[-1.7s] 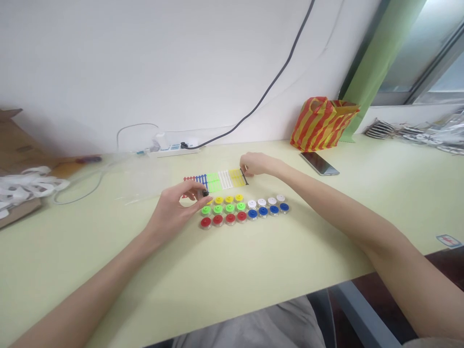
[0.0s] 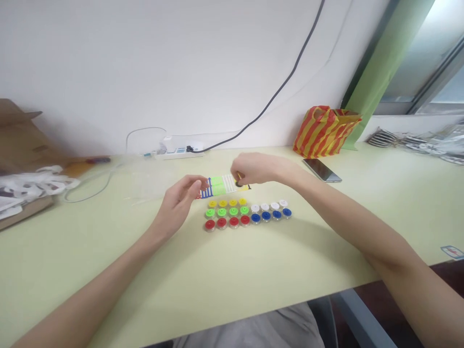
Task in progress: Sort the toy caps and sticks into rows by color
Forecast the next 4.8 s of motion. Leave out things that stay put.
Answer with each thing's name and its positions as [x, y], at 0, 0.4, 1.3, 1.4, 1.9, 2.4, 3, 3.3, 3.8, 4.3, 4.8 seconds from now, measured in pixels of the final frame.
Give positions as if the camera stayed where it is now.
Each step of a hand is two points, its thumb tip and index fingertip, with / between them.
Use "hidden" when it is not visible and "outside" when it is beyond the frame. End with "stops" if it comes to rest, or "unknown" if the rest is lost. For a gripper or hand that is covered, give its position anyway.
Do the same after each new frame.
black round cap: [239, 183] [254, 197] stops
black round cap: hidden hidden hidden hidden hidden hidden [221, 175] [207, 189] [209, 195] [213, 199] [214, 200]
black plastic stick: hidden hidden hidden hidden hidden [262, 167] [221, 172] [211, 191] [225, 174] [260, 177] [258, 179]
left hand: [203, 182]/[208, 184] [201, 181]/[209, 187] [202, 183]/[210, 187] [202, 183]/[210, 189] [201, 181]/[210, 188] [201, 183]/[209, 186] [213, 192]/[211, 179] [214, 196]/[210, 192] [215, 200]/[211, 194] [220, 205]/[215, 199] [220, 205]/[216, 199]
right hand: [243, 186]/[243, 186] [257, 199]/[258, 198] [254, 201]/[256, 199] [255, 201]/[256, 199] [254, 188]/[258, 188] [268, 169]/[263, 169] [226, 177]/[228, 174] [212, 197]/[216, 193] [223, 178]/[228, 177] [262, 177]/[260, 179] [262, 181]/[259, 181]

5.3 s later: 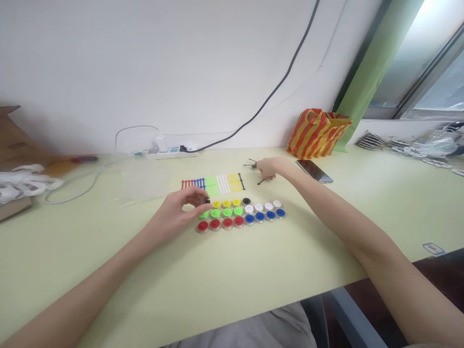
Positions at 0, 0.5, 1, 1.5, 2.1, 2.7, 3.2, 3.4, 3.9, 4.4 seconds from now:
black round cap: [207, 200] [208, 200] [207, 201] [208, 202] [208, 201] [208, 201] [207, 198] [199, 189] [233, 182] [257, 197]
black plastic stick: [265, 179] [263, 178] [260, 178] [249, 181] [247, 181] stops
left hand: [213, 206]/[209, 201] [213, 207]/[210, 201] [213, 207]/[210, 202] [214, 208]/[210, 203] [214, 207]/[210, 203] [213, 207]/[211, 202] [214, 206]/[206, 197] [208, 195]/[198, 187] [194, 181]/[201, 187] [191, 183]/[195, 185]
right hand: [268, 180]/[268, 181] [270, 181]/[266, 179] [260, 181]/[264, 179] [247, 181]/[249, 180] [247, 180]/[247, 180] [245, 181]/[246, 181] [233, 173]/[237, 175] [208, 189]/[203, 187] [236, 182]/[238, 185] [259, 204]/[259, 194]

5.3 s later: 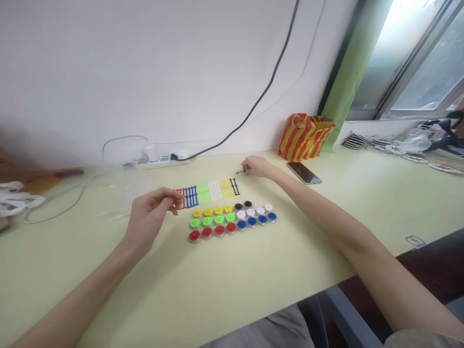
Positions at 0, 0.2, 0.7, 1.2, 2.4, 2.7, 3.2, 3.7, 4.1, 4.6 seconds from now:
black round cap: [244, 170] [236, 174] [195, 193] [184, 193] stops
black plastic stick: [243, 171] [241, 170] [197, 191] [188, 193] [238, 185] [246, 184] [246, 186] [243, 186] stops
left hand: [176, 199]/[182, 200] [178, 198]/[182, 201] [198, 203]/[197, 193] [190, 198]/[188, 193] [191, 197]/[186, 193] [191, 198]/[187, 194] stops
right hand: [248, 172]/[246, 172] [246, 169]/[243, 172] [189, 190]/[196, 192] [175, 193]/[187, 194] [248, 179]/[244, 177] [251, 180]/[246, 180] [246, 185]/[244, 185] [244, 186]/[242, 186] stops

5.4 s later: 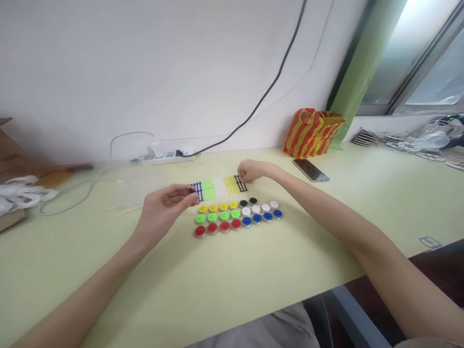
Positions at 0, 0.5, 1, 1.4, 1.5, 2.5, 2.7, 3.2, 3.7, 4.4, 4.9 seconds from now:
black round cap: [191, 189] [194, 189] [196, 189] [243, 170] [254, 178] [264, 184] [265, 185] [263, 194] [262, 199] stops
left hand: [199, 195]/[195, 192] [200, 194]/[197, 188] [198, 194]/[200, 181] [182, 183]/[187, 178] [180, 182]/[183, 178] [190, 190]/[193, 186] [190, 190]/[193, 187] [184, 188]/[188, 185] [184, 188]/[188, 186] [187, 194]/[193, 192] [191, 196]/[197, 193]
right hand: [246, 184]/[244, 183] [227, 173]/[224, 172] [200, 188]/[198, 191] [244, 172]/[245, 171] [257, 179]/[256, 178] [280, 185]/[278, 186] [268, 186]/[260, 188] [265, 197]/[260, 195] [263, 194]/[258, 197] [254, 166]/[254, 168] [253, 168]/[254, 170]

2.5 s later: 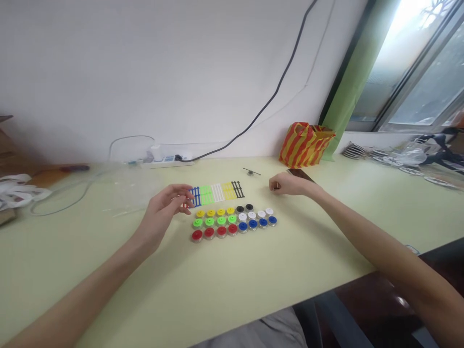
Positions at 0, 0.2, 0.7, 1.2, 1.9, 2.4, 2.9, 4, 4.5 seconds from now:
black round cap: [259, 192] [261, 193] [259, 201] [258, 206] stops
black round cap: [250, 173] [250, 173] [250, 173] [250, 173] [249, 175] [249, 177] [202, 197] [190, 196] [193, 199]
black plastic stick: [252, 171] [252, 171] [252, 171] [252, 171] [249, 173] [248, 176] [204, 195] [206, 189] [247, 179]
left hand: [190, 195]/[193, 191] [189, 196]/[193, 193] [184, 193]/[187, 191] [184, 193]/[188, 191] [186, 200]/[193, 197] [190, 201]/[196, 198] [205, 209]/[202, 194] [200, 204]/[193, 196] [200, 206]/[194, 198]
right hand: [275, 193]/[273, 194] [263, 194]/[256, 196] [260, 204]/[256, 202] [259, 202]/[254, 205] [251, 174]/[250, 176] [250, 176]/[250, 178] [198, 194]/[205, 193] [204, 193]/[206, 194] [252, 182]/[249, 181]

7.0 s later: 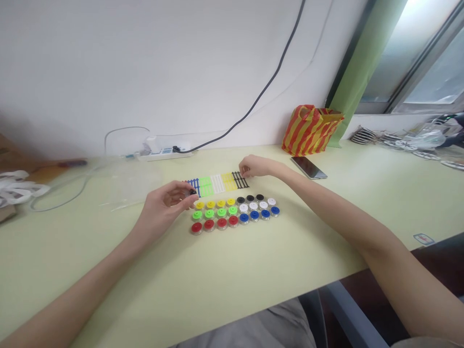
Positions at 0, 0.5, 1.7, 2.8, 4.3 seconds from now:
black round cap: [193, 191] [194, 192] [193, 193] [195, 194] [272, 182]
left hand: [199, 197]/[194, 192] [200, 199]/[195, 192] [201, 198]/[195, 193] [203, 203]/[196, 192] [181, 195]/[187, 198]
right hand: [247, 176]/[245, 178] [246, 178]/[248, 177] [248, 176]/[246, 177] [205, 185]/[200, 186] [274, 182]/[275, 184]

